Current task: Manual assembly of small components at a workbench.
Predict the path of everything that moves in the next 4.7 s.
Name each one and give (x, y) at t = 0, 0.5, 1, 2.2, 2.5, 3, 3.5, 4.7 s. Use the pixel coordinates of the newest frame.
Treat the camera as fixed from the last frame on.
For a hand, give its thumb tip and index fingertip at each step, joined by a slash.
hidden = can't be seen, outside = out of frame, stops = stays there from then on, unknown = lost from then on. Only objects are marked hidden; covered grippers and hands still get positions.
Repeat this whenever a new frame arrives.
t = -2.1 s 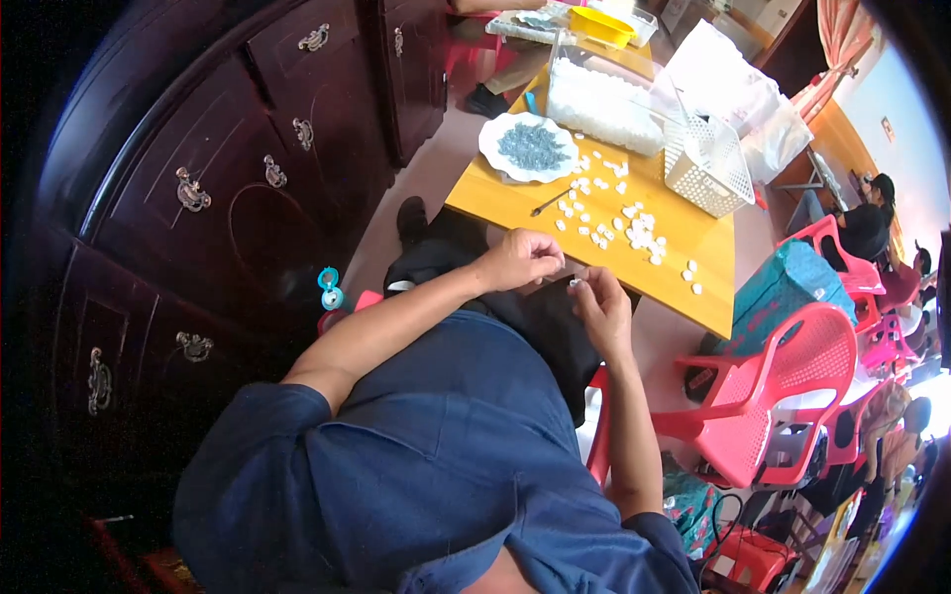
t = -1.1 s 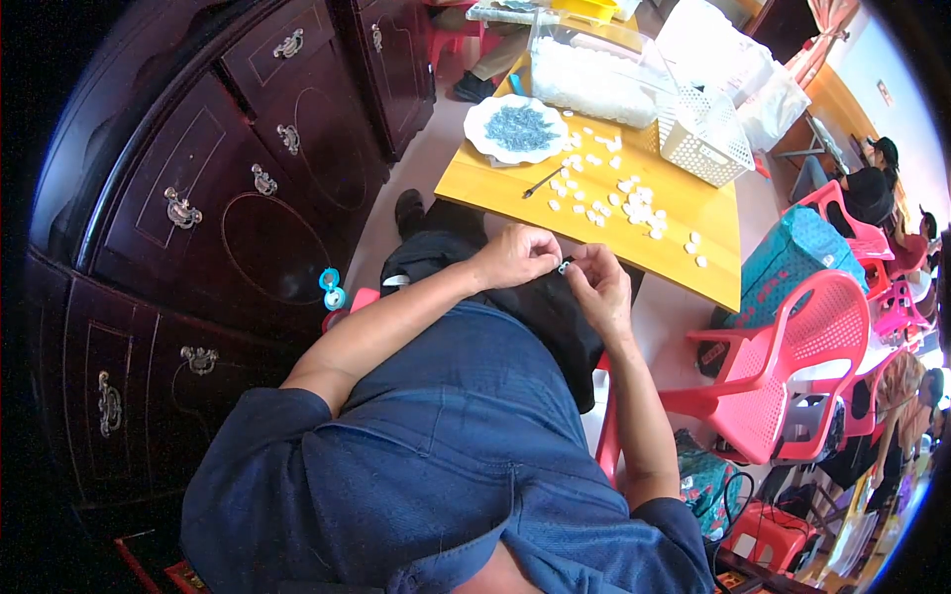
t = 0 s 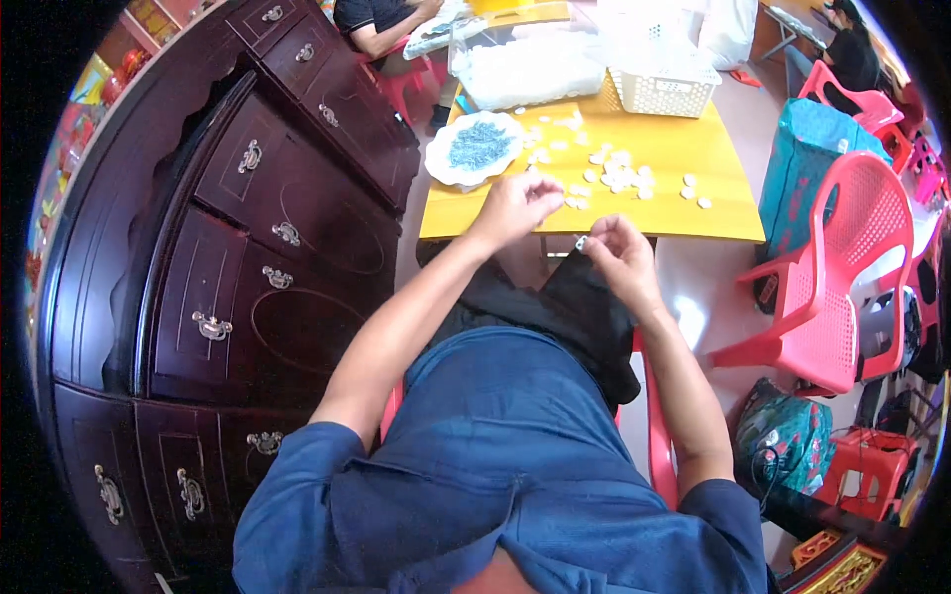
small white plastic housing: (581, 242) (592, 235) (589, 237) (580, 223) (572, 220) (566, 220) (544, 231) (542, 240)
small white plastic cap: hidden hidden hidden (557, 257) (576, 280) (548, 251) (521, 226) (530, 231)
left hand: (560, 200)/(560, 193) (591, 177)/(587, 170) (588, 168)/(577, 164) (553, 255)/(556, 250) (571, 278)/(575, 271) (561, 265)/(560, 259) (514, 222)/(525, 216) (521, 228)/(531, 220)
right hand: (586, 244)/(592, 237) (598, 232)/(604, 225) (594, 235)/(600, 230) (583, 225)/(588, 218) (581, 213)/(582, 211) (574, 217)/(576, 215) (552, 230)/(556, 221) (548, 241)/(551, 231)

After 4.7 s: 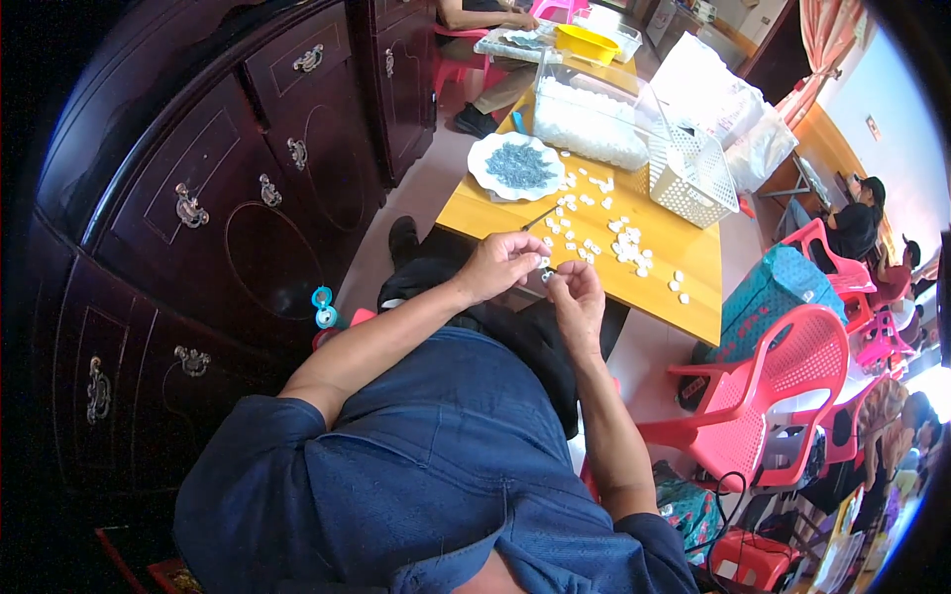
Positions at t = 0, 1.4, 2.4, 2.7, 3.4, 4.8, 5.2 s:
small white plastic housing: (547, 275) (545, 273) (544, 274) (543, 274) (539, 274) (682, 298) hidden
left hand: (538, 257)/(548, 254) (541, 265)/(547, 262) (543, 281)/(549, 265) (542, 282)/(549, 266) (543, 280)/(545, 268) (627, 269)/(624, 262) (629, 269)/(622, 267)
right hand: (553, 278)/(558, 270) (549, 278)/(553, 270) (557, 273)/(543, 274) (555, 275)/(543, 275) (553, 273)/(540, 277) (687, 305)/(684, 313) (681, 285)/(683, 286)

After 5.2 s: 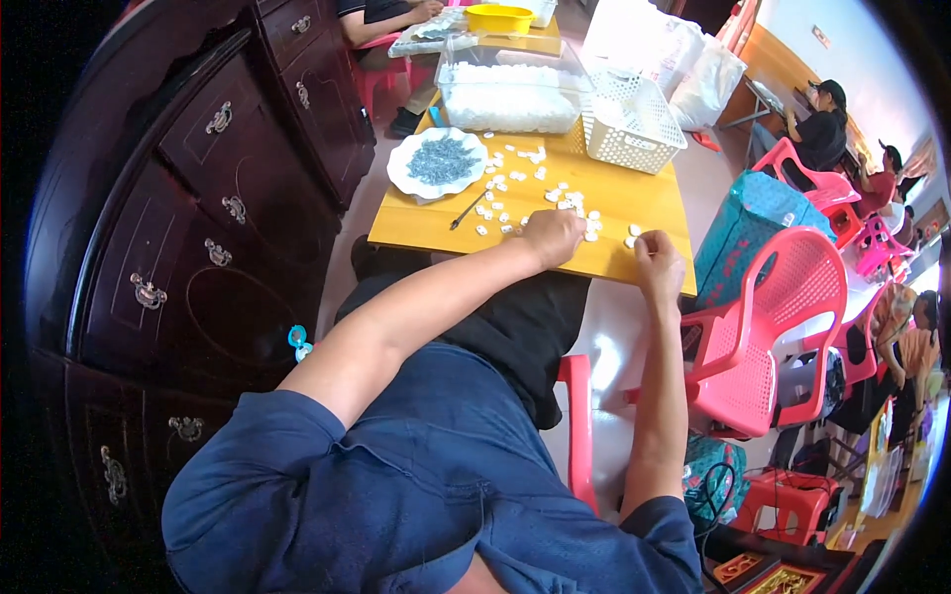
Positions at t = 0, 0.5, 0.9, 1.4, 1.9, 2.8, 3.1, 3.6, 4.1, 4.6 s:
small white plastic housing: hidden hidden hidden (596, 233) (524, 277) (503, 276) (505, 281) (505, 279) hidden hidden
left hand: (581, 236)/(574, 236) (583, 237)/(576, 238) (566, 243)/(558, 242) (513, 251)/(514, 249) (495, 270)/(495, 270) (493, 272)/(497, 272) (495, 274)/(498, 273) (495, 273)/(499, 273) (497, 278)/(502, 278) (501, 281)/(501, 279)
right hand: (641, 240)/(644, 240) (602, 222)/(605, 222) (599, 221)/(605, 223) (608, 219)/(604, 224) (526, 276)/(526, 279) (515, 281)/(516, 277) (513, 282)/(514, 274) (513, 276)/(507, 286) stops

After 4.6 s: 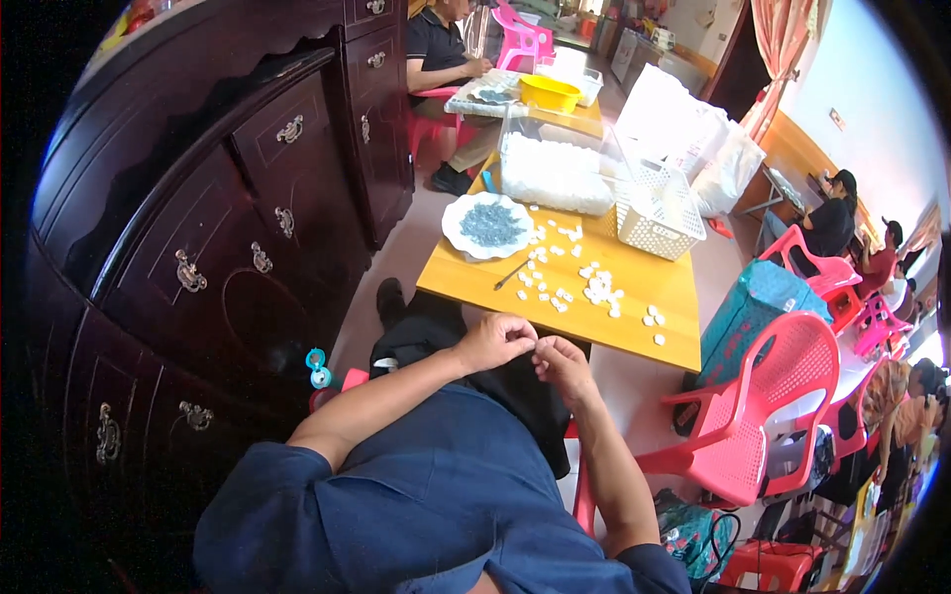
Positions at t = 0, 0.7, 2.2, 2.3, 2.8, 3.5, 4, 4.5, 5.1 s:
small white plastic housing: hidden hidden (536, 340) (535, 341) (535, 341) (581, 329) (619, 338) (614, 335) (590, 332)
left hand: (532, 342)/(532, 340) (528, 341)/(526, 342) (528, 335)/(526, 336) (529, 336)/(527, 336) (530, 335)/(528, 336) (537, 312)/(541, 304) (603, 325)/(608, 311) (599, 319)/(597, 312) (569, 320)/(573, 315)
right hand: (540, 344)/(536, 350) (537, 344)/(533, 350) (541, 341)/(540, 342) (541, 341)/(540, 342) (537, 342)/(538, 343) (581, 332)/(582, 330) (629, 336)/(629, 335) (622, 333)/(623, 332) (595, 333)/(595, 332)

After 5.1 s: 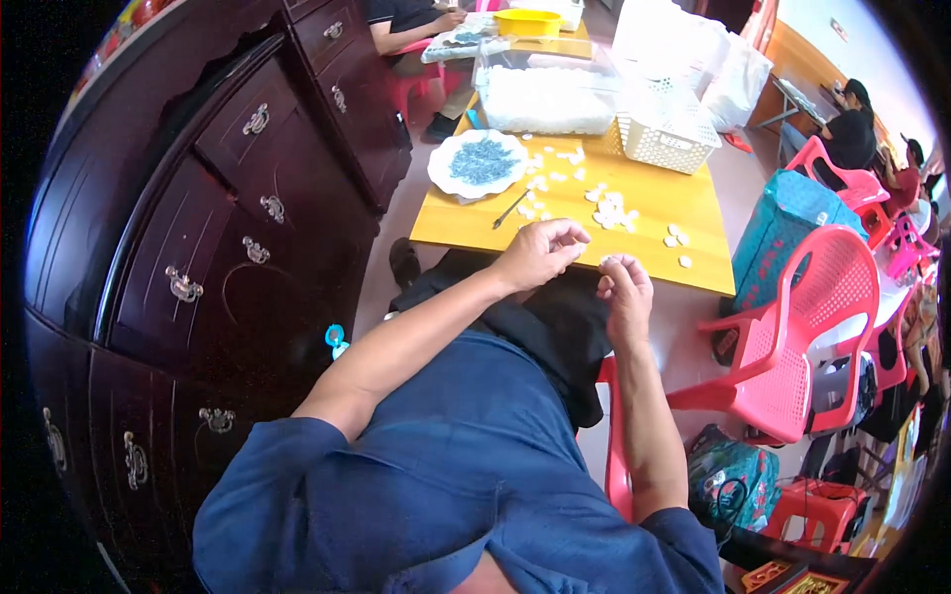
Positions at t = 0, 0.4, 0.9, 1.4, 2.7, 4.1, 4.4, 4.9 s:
small white plastic housing: (605, 261) (585, 268) (583, 269) (581, 265) (580, 267) (688, 252) stops
small white plastic cap: (581, 245) (579, 255) (578, 257) (582, 262) (579, 265) hidden hidden hidden
left hand: (579, 251)/(584, 245) (576, 261)/(583, 251) (576, 263)/(582, 252) (582, 266)/(585, 258) (580, 274)/(577, 260) (636, 267)/(626, 230) (627, 283)/(618, 251) (626, 259)/(622, 262)
right hand: (611, 261)/(610, 260) (591, 270)/(591, 271) (591, 268)/(590, 270) (590, 267)/(588, 269) (588, 264)/(578, 265) (697, 246)/(702, 250) (702, 254)/(706, 251) (634, 270)/(633, 268)

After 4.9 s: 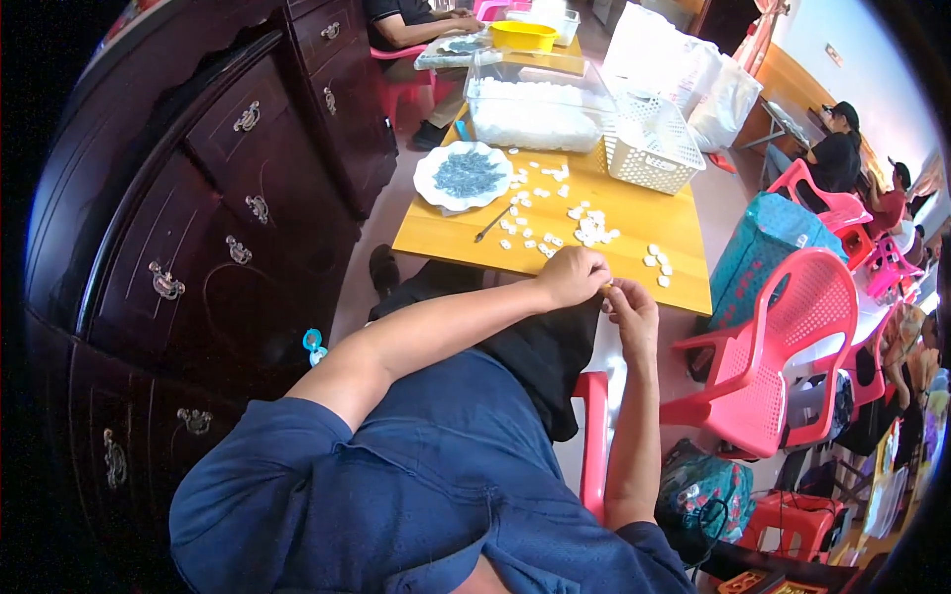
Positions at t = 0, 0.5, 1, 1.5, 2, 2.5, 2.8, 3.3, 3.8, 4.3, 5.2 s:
small white plastic piece: hidden hidden hidden hidden (572, 287) (544, 278) (540, 279) (532, 281) hidden hidden hidden
left hand: (607, 276)/(602, 279) (584, 240)/(583, 240) (564, 206)/(565, 202) (562, 206)/(556, 205) (566, 287)/(561, 281) (538, 283)/(535, 278) (533, 279)/(529, 274) (524, 282)/(520, 281) (520, 287)/(518, 287) (518, 290)/(514, 291) (500, 264)/(500, 268)
right hand: (614, 287)/(612, 284) (612, 287)/(610, 289) (588, 297)/(595, 306) (580, 296)/(586, 298) (578, 292)/(571, 294) (548, 278)/(543, 285) (543, 277)/(538, 285) (534, 282)/(530, 293) (531, 285)/(529, 297) (526, 296)/(532, 298) (552, 250)/(557, 255)

